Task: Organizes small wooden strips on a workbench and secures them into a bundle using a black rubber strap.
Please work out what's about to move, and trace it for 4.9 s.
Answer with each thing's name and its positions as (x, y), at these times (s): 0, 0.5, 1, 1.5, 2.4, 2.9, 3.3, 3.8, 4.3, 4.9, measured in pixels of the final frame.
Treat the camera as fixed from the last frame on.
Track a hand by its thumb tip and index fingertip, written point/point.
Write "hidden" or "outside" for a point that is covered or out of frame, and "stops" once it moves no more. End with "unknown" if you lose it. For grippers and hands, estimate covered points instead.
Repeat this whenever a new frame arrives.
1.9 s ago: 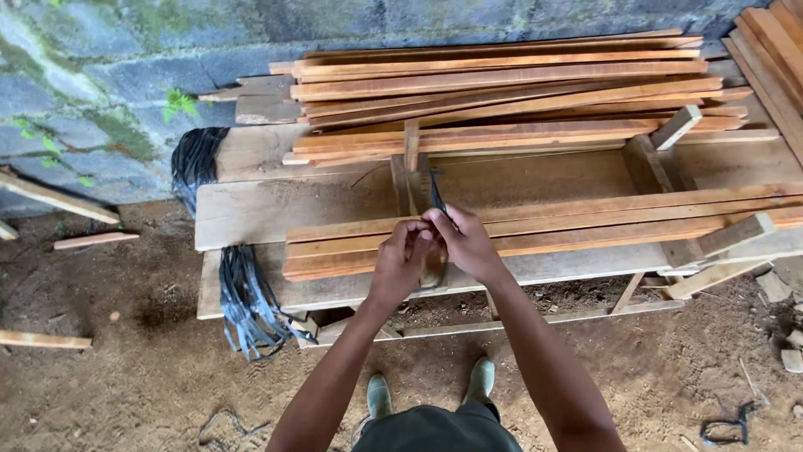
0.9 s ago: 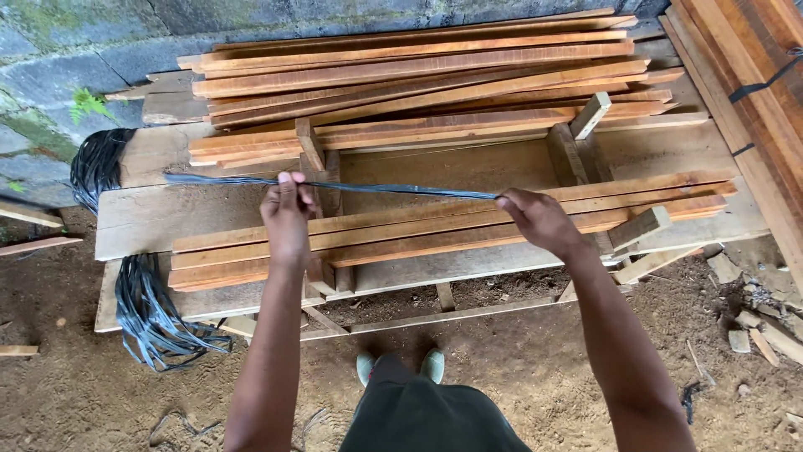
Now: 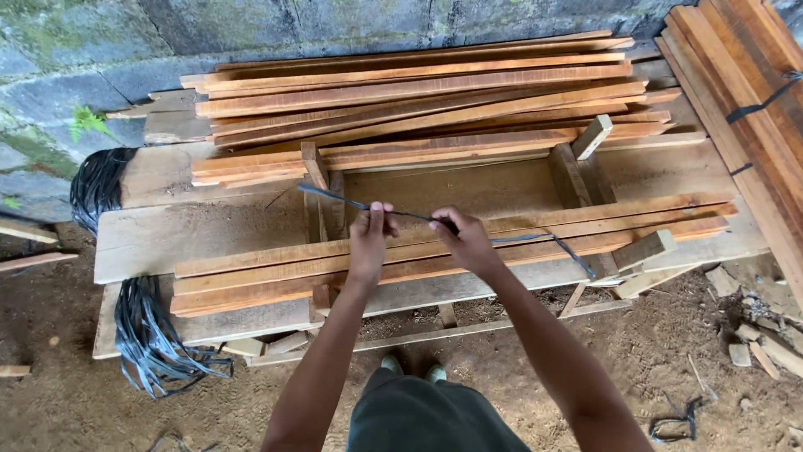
black rubber strap: (442, 222) (449, 197) (449, 179) (426, 194) (427, 237) (451, 238) (401, 260) (388, 256) (385, 249) (363, 228)
left hand: (376, 203)/(393, 209) (310, 192)/(330, 193) (358, 234)/(366, 237) (406, 316)/(408, 316) (384, 313)/(379, 302) (387, 314)/(390, 315) (389, 312)/(397, 317) (364, 315)/(377, 324) (318, 252)/(332, 257) (356, 246)/(363, 261)
right hand: (434, 227)/(433, 216) (449, 200)/(444, 199) (461, 187)/(458, 183) (431, 193)/(434, 195) (409, 242)/(416, 243) (396, 243)/(403, 243) (402, 282)/(402, 265) (386, 270)/(382, 264) (387, 236)/(377, 233) (362, 187)/(355, 193)

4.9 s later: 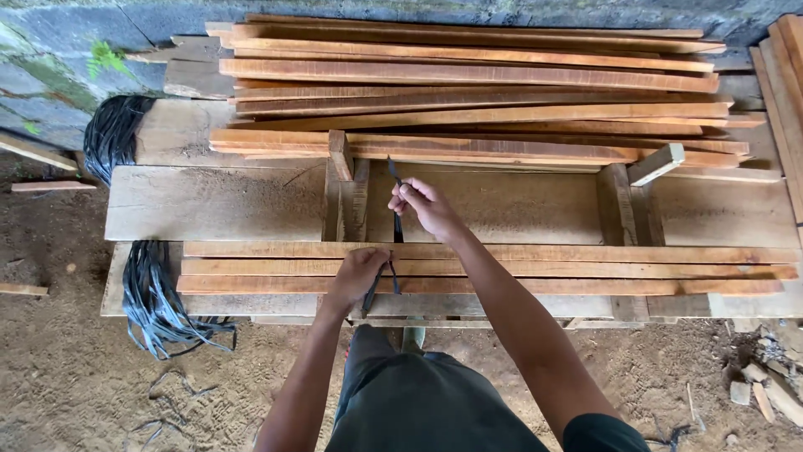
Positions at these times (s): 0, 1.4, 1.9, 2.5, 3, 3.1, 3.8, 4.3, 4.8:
black rubber strap: (398, 234) (383, 242) (379, 245) (387, 250) (384, 255) (382, 256) (381, 254) (393, 247) (384, 246)
left hand: (390, 253)/(394, 269) (380, 229)/(382, 222) (384, 226)/(383, 223) (391, 237)/(396, 245) (383, 231)/(387, 256) (382, 229)/(385, 257) (390, 227)/(396, 235) (390, 225)/(394, 233) (380, 220)/(384, 230)
right hand: (403, 187)/(394, 192) (394, 203)/(391, 205) (391, 218)/(391, 217) (401, 219)/(401, 224) (398, 241)/(397, 240) (398, 239)/(396, 236) (385, 251)/(388, 252) (394, 197)/(403, 208) (388, 215)/(394, 220)

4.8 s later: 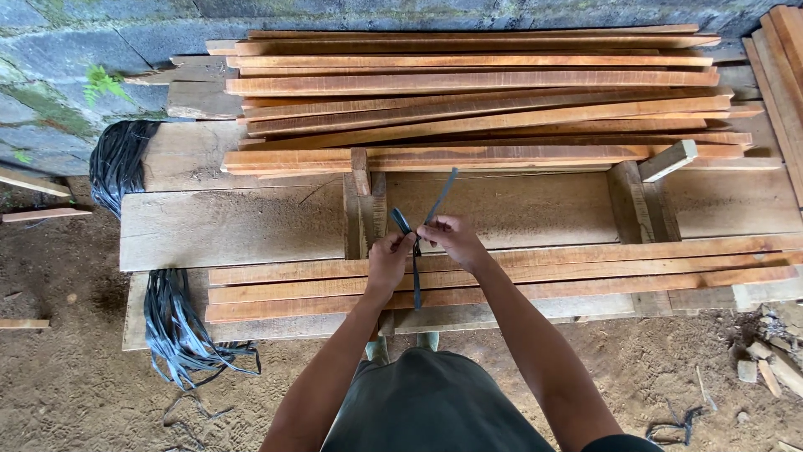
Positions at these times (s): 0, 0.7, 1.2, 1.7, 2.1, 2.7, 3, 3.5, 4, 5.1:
black rubber strap: (415, 261) (415, 262) (416, 262) (419, 264) (419, 265) (426, 267) (423, 268) (425, 276) (428, 277) (424, 266)
left hand: (409, 235)/(413, 244) (407, 234)/(407, 248) (408, 239)/(403, 251) (414, 262)/(404, 273) (413, 252)/(404, 272) (412, 227)/(429, 249) (421, 273)/(434, 294) (414, 279)/(422, 297) (413, 271)/(416, 290) (413, 258)/(424, 273)
right hand: (420, 230)/(424, 235) (416, 232)/(418, 242) (419, 225)/(423, 233) (423, 225)/(425, 234) (425, 223)/(427, 234) (425, 230)/(427, 241) (422, 226)/(426, 232) (432, 232)/(429, 236) (433, 224)/(433, 237) (409, 201)/(421, 211)

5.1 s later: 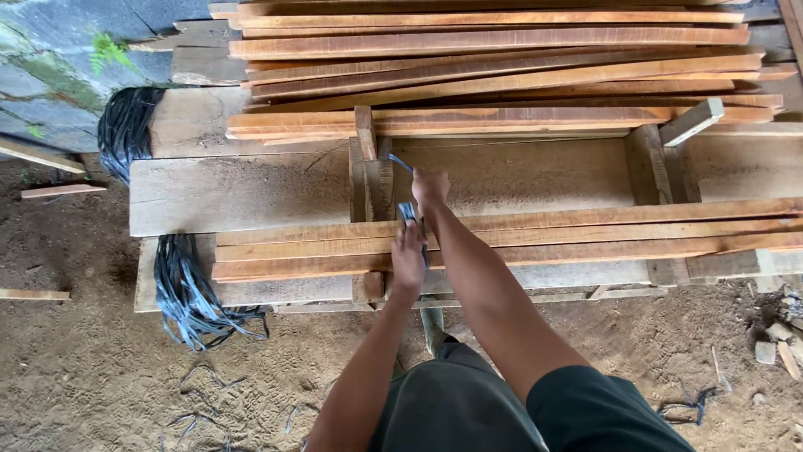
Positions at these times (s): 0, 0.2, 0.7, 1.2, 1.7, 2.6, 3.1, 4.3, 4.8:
black rubber strap: (422, 234) (422, 237) (418, 239) (419, 243) (420, 237) (418, 241) (412, 235) (420, 253) (423, 251)
left hand: (408, 220)/(419, 236) (411, 233)/(425, 246) (399, 237)/(416, 252) (403, 238)/(419, 246) (404, 232)/(418, 249) (401, 230)/(418, 245) (404, 230)/(419, 250) (404, 234)/(418, 251) (409, 240)/(422, 259)
right hand: (408, 171)/(420, 182) (417, 170)/(415, 179) (406, 183)/(408, 194) (402, 196)/(412, 206) (413, 171)/(413, 180) (403, 197)/(406, 208) (401, 181)/(403, 185) (406, 194)/(409, 207) (413, 184)/(410, 198)

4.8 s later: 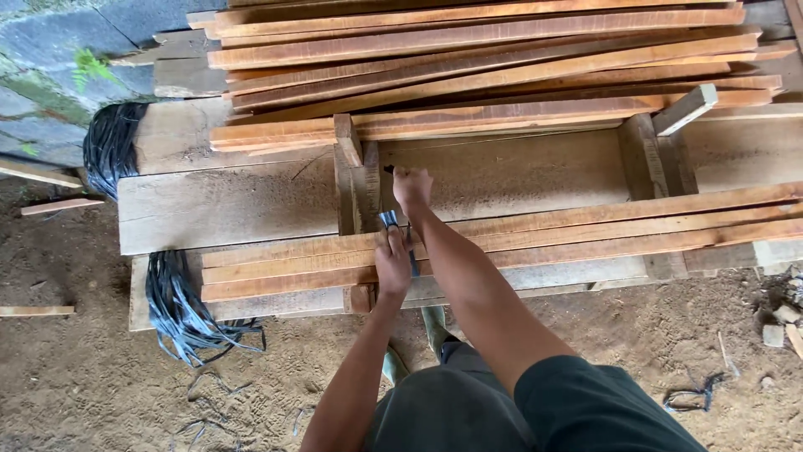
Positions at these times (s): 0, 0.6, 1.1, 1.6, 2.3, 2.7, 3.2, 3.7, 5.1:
left hand: (390, 228)/(404, 246) (383, 229)/(402, 242) (384, 218)/(398, 234) (388, 234)/(403, 248) (389, 228)/(409, 242) (389, 231)/(406, 249) (383, 199)/(388, 218) (378, 194)/(389, 199) (403, 207)/(406, 222)
right hand: (398, 173)/(397, 186) (388, 196)/(395, 207) (390, 177)/(391, 192) (392, 174)/(391, 192) (391, 182)/(396, 201) (415, 180)/(415, 195) (428, 212)/(431, 212) (421, 242)/(406, 229) (434, 220)/(428, 227)

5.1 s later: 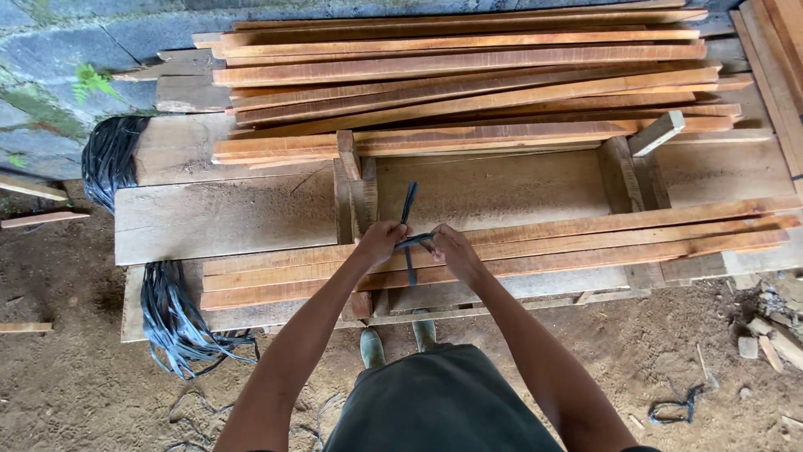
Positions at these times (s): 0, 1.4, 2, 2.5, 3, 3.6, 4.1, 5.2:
left hand: (404, 225)/(406, 239) (409, 232)/(406, 232) (409, 238)/(394, 223) (407, 238)/(397, 232) (406, 240)/(390, 231) (400, 238)/(402, 232) (408, 239)/(399, 237) (400, 232)/(405, 237)
right hand: (435, 237)/(429, 244) (411, 238)/(405, 234) (415, 238)/(408, 231) (411, 239)/(409, 235) (410, 238)/(411, 236) (409, 234)/(408, 238) (410, 232)/(415, 238) (415, 220)/(415, 219)

